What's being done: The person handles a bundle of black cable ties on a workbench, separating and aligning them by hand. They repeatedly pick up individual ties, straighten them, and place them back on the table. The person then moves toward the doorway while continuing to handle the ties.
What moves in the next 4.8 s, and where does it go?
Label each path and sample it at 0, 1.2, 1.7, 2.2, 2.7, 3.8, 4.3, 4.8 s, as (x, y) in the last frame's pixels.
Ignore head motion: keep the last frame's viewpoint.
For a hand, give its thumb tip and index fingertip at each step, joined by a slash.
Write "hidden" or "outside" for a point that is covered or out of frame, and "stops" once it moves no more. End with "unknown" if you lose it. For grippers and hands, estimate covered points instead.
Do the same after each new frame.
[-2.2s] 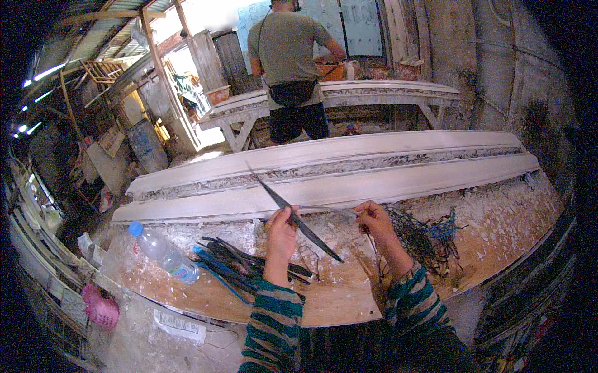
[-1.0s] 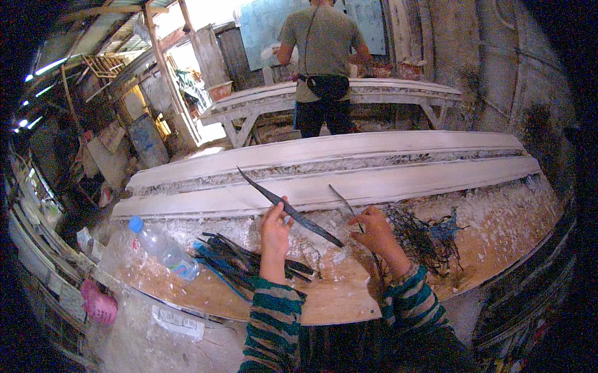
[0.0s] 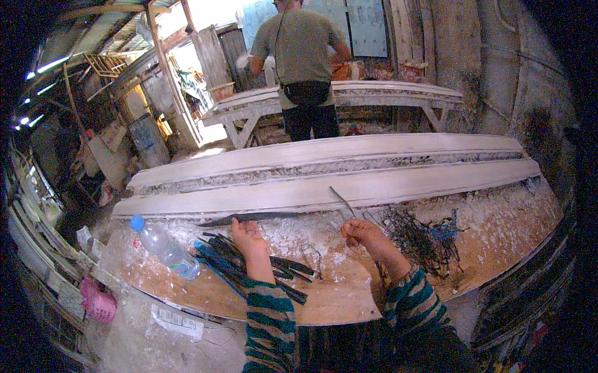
wide black strip: (247, 217) (282, 209) (334, 221) (328, 217) (337, 228) (335, 223) (341, 229) (342, 231)
left hand: (232, 217)/(239, 218) (276, 204)/(281, 199) (332, 220)/(333, 218) (326, 217)/(327, 218) (339, 227)/(342, 222) (335, 222)/(335, 222) (341, 229)/(338, 229) (343, 232)/(342, 230)
right hand: (344, 229)/(345, 238) (341, 246)/(339, 238) (341, 227)/(343, 223) (344, 232)/(345, 222) (346, 244)/(338, 231) (342, 228)/(343, 226) (346, 230)/(348, 231) (346, 233)/(349, 230)

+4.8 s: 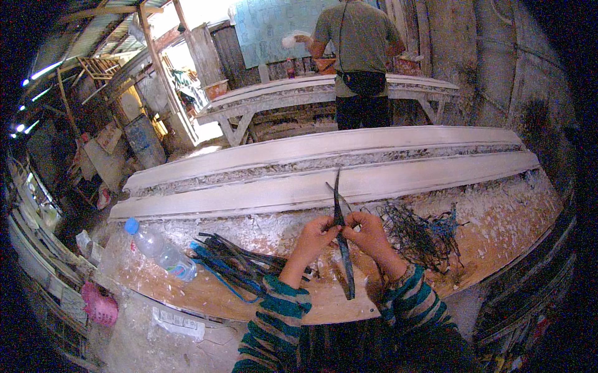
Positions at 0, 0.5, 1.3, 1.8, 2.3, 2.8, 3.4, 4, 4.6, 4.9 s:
wide black strip: (339, 228) (337, 225) (337, 225) (337, 226) (334, 223) (337, 225) (339, 222) (338, 222) (338, 227) (323, 215)
left hand: (340, 229)/(339, 227) (335, 223)/(338, 222) (336, 223)/(336, 225) (334, 225)/(338, 219) (333, 222)/(332, 217) (338, 227)/(336, 223) (338, 227)/(335, 226) (339, 227)/(338, 222) (336, 224)/(340, 222) (321, 222)/(324, 214)

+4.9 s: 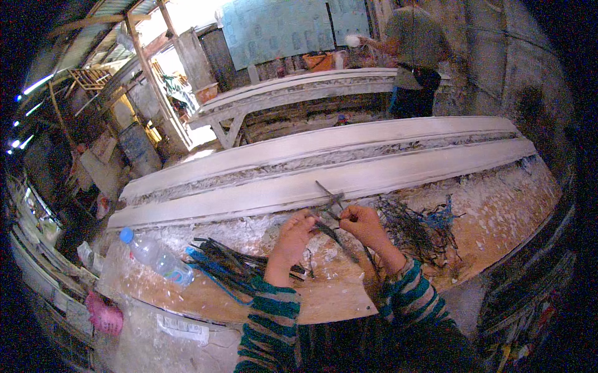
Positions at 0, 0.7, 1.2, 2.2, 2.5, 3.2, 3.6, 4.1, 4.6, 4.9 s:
wide black strip: (314, 214) (223, 214) (325, 217) (333, 219) (333, 218) (331, 219) (278, 205) (223, 212) (213, 221) (215, 220)
thin curved black strip: (338, 233) (360, 236) (353, 235) stops
thin black strip with bent tip: hidden hidden hidden hidden hidden hidden (342, 229) (350, 221) (367, 207) (392, 184)
left hand: (312, 221)/(315, 213) (215, 215)/(218, 211) (324, 221)/(321, 213) (329, 224)/(326, 220) (329, 224)/(326, 220) (323, 222)/(327, 219) (269, 206)/(274, 208) (219, 214)/(224, 215) (207, 221)/(212, 219) (211, 218)/(216, 217)
right hand: (339, 224)/(342, 222) (355, 232)/(361, 229) (337, 219)/(336, 220) (336, 227)/(339, 225) (335, 227)/(341, 225) (335, 226)/(344, 225) (348, 227)/(352, 224) (355, 223)/(362, 221) (371, 207)/(377, 208) (388, 188)/(391, 193)

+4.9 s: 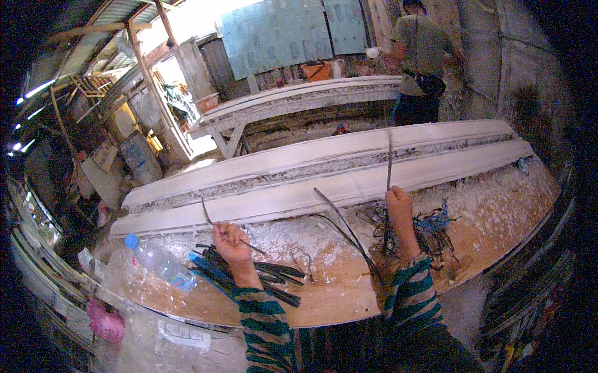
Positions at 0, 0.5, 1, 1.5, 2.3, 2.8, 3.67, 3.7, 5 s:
wide black strip: (217, 227) (272, 206) (320, 227) (325, 218) (340, 204) (405, 188) (330, 219) (332, 217) (348, 195)
thin black strip with bent tip: (388, 190) (351, 223) (336, 213) stops
left hand: (213, 225)/(218, 224) (269, 211)/(273, 214) (321, 232)/(322, 233) (292, 214)/(309, 220) (263, 209)/(277, 222) (279, 216)/(276, 210) (327, 230)/(331, 218) (327, 229)/(329, 220) (308, 220)/(309, 215)
right hand: (385, 194)/(387, 199) (355, 228)/(358, 222) (344, 227)/(337, 211) (357, 206)/(358, 215) (410, 184)/(405, 192) (404, 185)/(400, 193) (333, 227)/(338, 226) (334, 226)/(340, 226) (390, 184)/(387, 170)

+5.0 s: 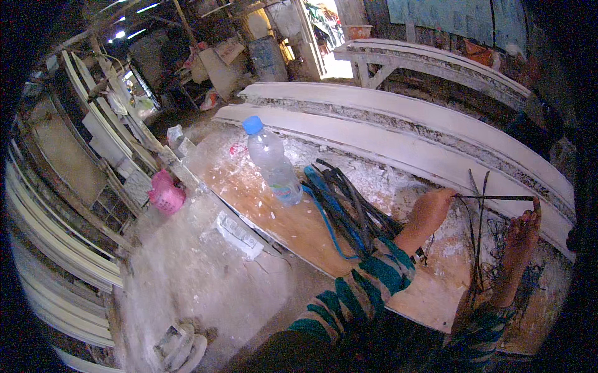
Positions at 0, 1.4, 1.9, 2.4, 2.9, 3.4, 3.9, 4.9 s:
wide black strip: (497, 198) (476, 196) (476, 199) (486, 225) (470, 196) (461, 185) (457, 186) (455, 180)
left hand: (450, 198)/(452, 193) (468, 221)/(466, 216) (471, 223)/(470, 221) (470, 246)/(468, 242) (465, 223)/(464, 222) (462, 210)/(463, 211) (465, 213)/(462, 215) (465, 201)/(463, 206)
right hand: (534, 215)/(535, 199) (475, 219)/(477, 219) (471, 219)/(475, 215) (512, 209)/(497, 197) (484, 217)/(487, 204) (467, 228)/(470, 221) (494, 254)/(502, 246) (454, 333)/(458, 328)

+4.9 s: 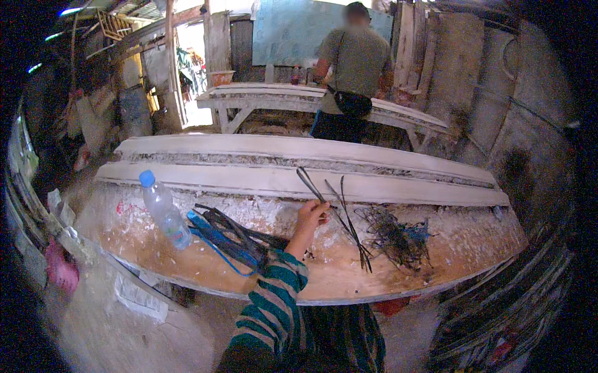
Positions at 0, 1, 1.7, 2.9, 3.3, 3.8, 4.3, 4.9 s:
wide black strip: (314, 190) (314, 194) (324, 199) (318, 197) (314, 195) (322, 193) (327, 191) (343, 208)
right hand: (374, 297)/(374, 292) (368, 298)/(369, 292) (411, 289)/(407, 280) (339, 212)/(339, 211) (339, 218)/(338, 212) (337, 213)/(335, 217) (338, 211)/(337, 212) (336, 220)/(336, 215)

